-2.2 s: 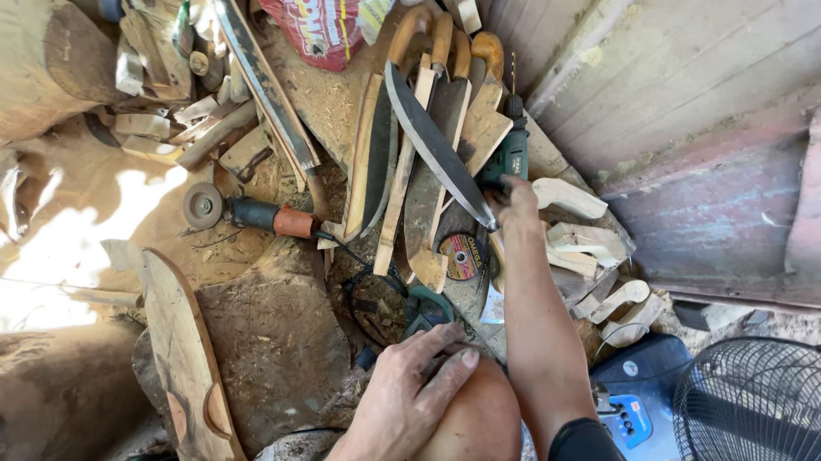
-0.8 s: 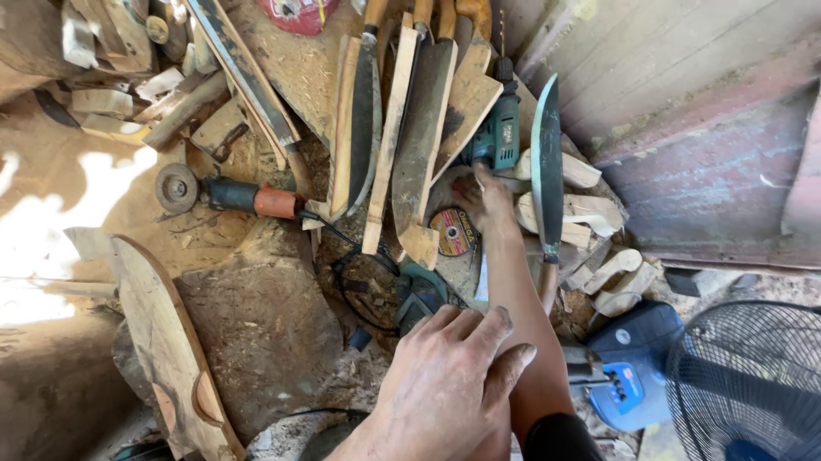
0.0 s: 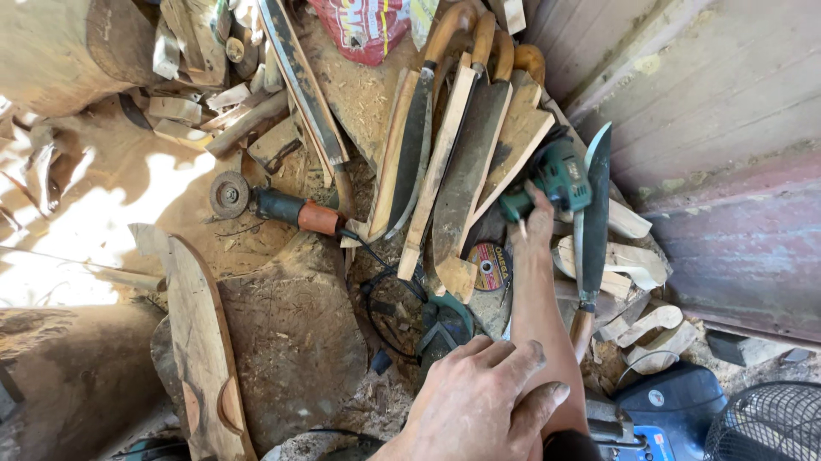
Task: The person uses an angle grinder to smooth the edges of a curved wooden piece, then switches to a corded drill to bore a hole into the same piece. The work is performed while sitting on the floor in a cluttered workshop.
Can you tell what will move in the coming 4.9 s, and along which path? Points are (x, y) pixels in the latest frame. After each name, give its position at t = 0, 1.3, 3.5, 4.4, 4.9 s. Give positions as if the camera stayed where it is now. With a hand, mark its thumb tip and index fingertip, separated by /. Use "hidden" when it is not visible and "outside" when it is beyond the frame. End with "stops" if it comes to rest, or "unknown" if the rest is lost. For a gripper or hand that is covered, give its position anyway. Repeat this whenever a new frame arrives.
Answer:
green corded drill: (561, 177) outside outside hidden hidden
black power cord with plug: hidden (243, 427) (689, 270) (537, 375) (535, 352)
left hand: (556, 399)/(528, 367) outside unknown
right hand: (527, 180)/(528, 177) outside (779, 320)/(761, 320) (537, 416)/(521, 397) (639, 388)/(628, 377)

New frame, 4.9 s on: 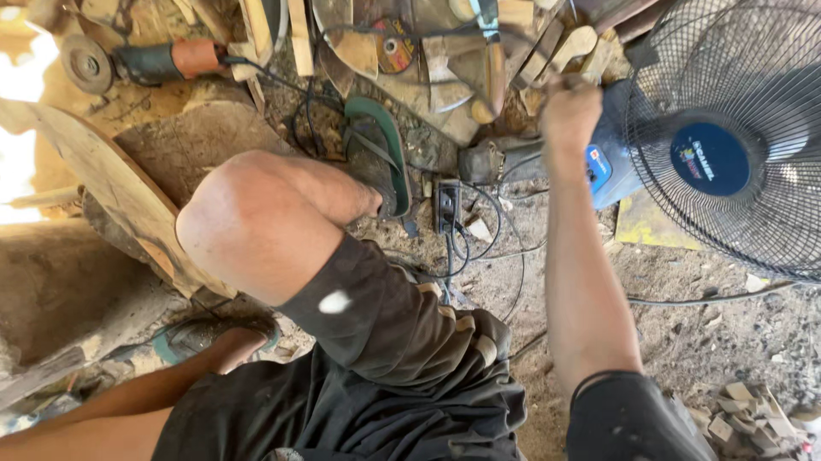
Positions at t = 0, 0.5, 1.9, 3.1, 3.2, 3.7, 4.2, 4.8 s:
green corded drill: hidden (37, 127) (34, 202) (203, 348) (186, 357) (217, 313) (226, 315) (221, 297)
gold drill bit: hidden hidden hidden (196, 267) (148, 263) (174, 184) (169, 182) (202, 155)
black power cord with plug: (429, 54) (444, 78) (399, 64) stops
right hand: (546, 80)/(537, 79) (495, 87)/(491, 86) (260, 214)/(207, 99) (184, 376)/(189, 309) (166, 385)/(154, 298) (117, 284)/(203, 248) (126, 282)/(197, 235) (152, 253)/(211, 227)

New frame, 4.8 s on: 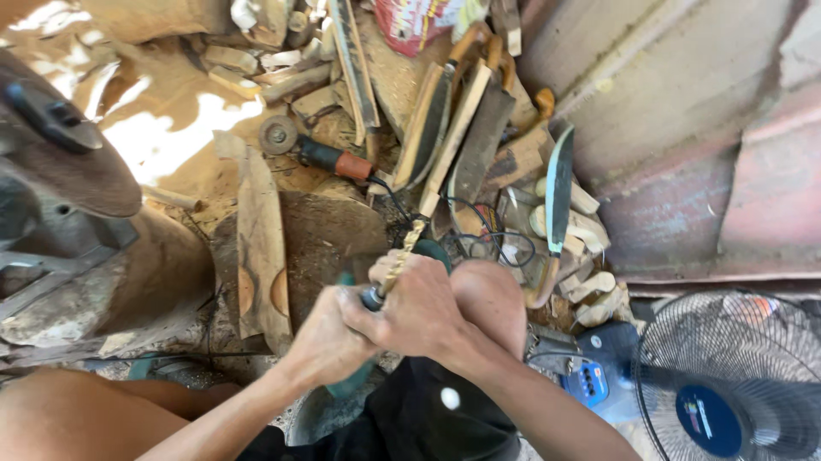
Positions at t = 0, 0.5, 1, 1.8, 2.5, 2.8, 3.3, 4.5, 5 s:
green corded drill: (355, 359) (318, 380) (331, 279) (452, 234) (406, 243) (353, 277) (325, 307) (268, 363) (316, 333)
gold drill bit: (403, 254) (303, 243) (431, 165) (536, 195) (529, 214) stops
silver drill bit: hidden hidden hidden hidden hidden (526, 185) (352, 255) (181, 204) (224, 182)
left hand: (384, 331)/(381, 329) (349, 377)/(352, 352) (372, 290)/(354, 283) (477, 241)/(460, 231) (438, 254)/(420, 253) (392, 290)/(378, 287) (356, 326)/(343, 300) (193, 242)/(221, 242) (232, 204)/(242, 203)
right hand: (343, 303)/(384, 304) (290, 342)/(320, 306) (372, 229)/(358, 208) (508, 226)/(510, 218) (490, 253)/(496, 254) (517, 206)/(521, 199) (343, 282)/(332, 266) (368, 360)/(337, 294) (336, 349)/(340, 304)

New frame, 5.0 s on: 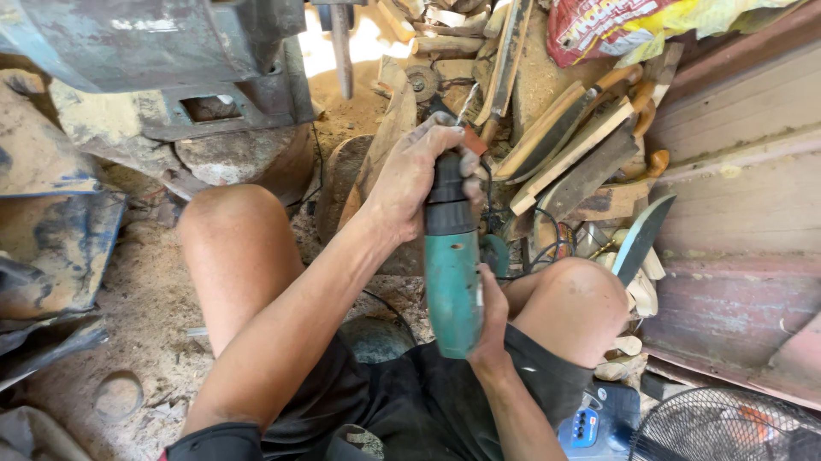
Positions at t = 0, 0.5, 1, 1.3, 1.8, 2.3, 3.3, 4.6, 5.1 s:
green corded drill: (452, 269) (501, 205) (599, 261) (611, 197) (591, 184) (581, 211) (546, 257) (539, 253) (510, 246)
silver drill bit: (466, 106) (557, 154) (639, 197) (632, 224) (613, 207) (598, 200) (592, 200) (583, 198) (562, 189)
black power cord with plug: (557, 257) (557, 257) (490, 309) (483, 295) (462, 250) (467, 234) (507, 331) stops
left hand: (464, 127)/(465, 131) (554, 119)/(530, 142) (633, 214)/(610, 213) (627, 233)/(616, 226) (604, 219)/(595, 212) (593, 213)/(581, 211) (584, 213)/(556, 229) (572, 212)/(560, 211) (550, 205)/(530, 210)
right hand: (446, 291)/(456, 255) (641, 314)/(645, 308) (495, 320)/(496, 316) (485, 307)/(495, 300) (474, 263)/(469, 247) (483, 233)/(488, 227) (523, 335)/(519, 331) (519, 333)/(514, 331) (528, 334)/(525, 331)

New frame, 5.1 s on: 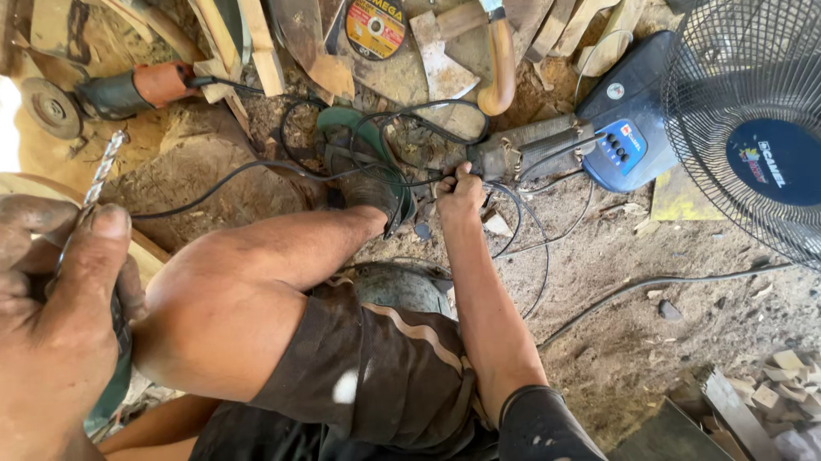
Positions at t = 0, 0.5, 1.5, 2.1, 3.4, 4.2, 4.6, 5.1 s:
green corded drill: (115, 371) (112, 343) (128, 394) (52, 385) (308, 432) outside outside outside
silver drill bit: (103, 173) hidden hidden (324, 265) hidden (620, 312) (623, 302) (605, 312)
black power cord with plug: (443, 179) (564, 237) (526, 238) (506, 255) (592, 316) (563, 255) (544, 271) (640, 311)
left hand: (112, 228)/(117, 259) (421, 168)/(410, 183) (288, 165)/(292, 211) (298, 330)/(267, 340) (551, 356)/(552, 333) (579, 347)/(536, 367) (578, 338)/(528, 360) (568, 349)/(535, 357)
right hand: (466, 148)/(458, 154) (570, 194)/(564, 191) (522, 254)/(517, 229) (515, 274)/(506, 237) (497, 348)/(501, 303) (565, 238)/(558, 240) (507, 355)/(497, 343) (595, 289)/(596, 282)

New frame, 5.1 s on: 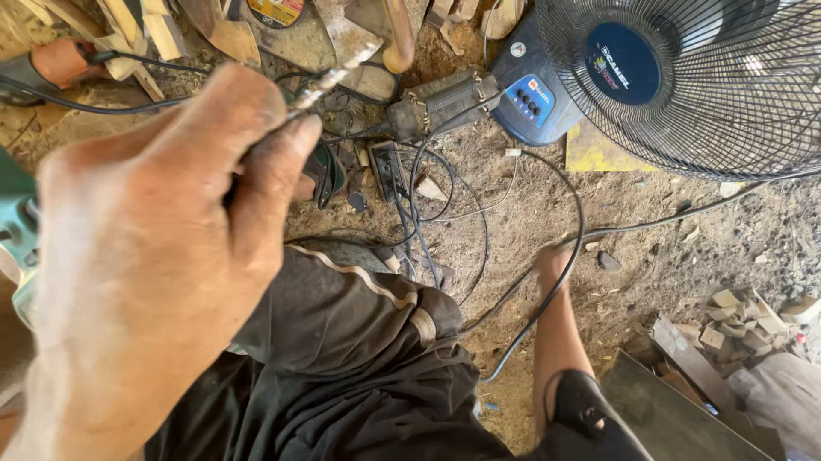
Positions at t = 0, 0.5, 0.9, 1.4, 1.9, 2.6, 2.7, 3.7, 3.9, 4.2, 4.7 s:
green corded drill: (17, 237) outside outside outside outside outside outside outside outside outside outside
silver drill bit: (327, 81) hidden hidden hidden hidden outside outside hidden hidden outside outside
black power cord with plug: (571, 256) (548, 258) (539, 210) (551, 222) (504, 235) hidden hidden hidden hidden hidden hidden
left hand: (302, 121)/(275, 134) (120, 85)/(141, 131) (139, 91)/(174, 106) (161, 82)/(149, 39) (141, 52)/(112, 8) (120, 67)/outside (123, 70)/outside unknown
right hand: (528, 242)/(530, 236) (556, 200)/(559, 202) (482, 216)/(483, 183) (509, 221)/(497, 203) (433, 183)/(435, 176) (410, 221)/(413, 213) (409, 222)/(411, 212) (82, 364)/outside (59, 369)/outside (92, 325)/(4, 309) (70, 329)/outside

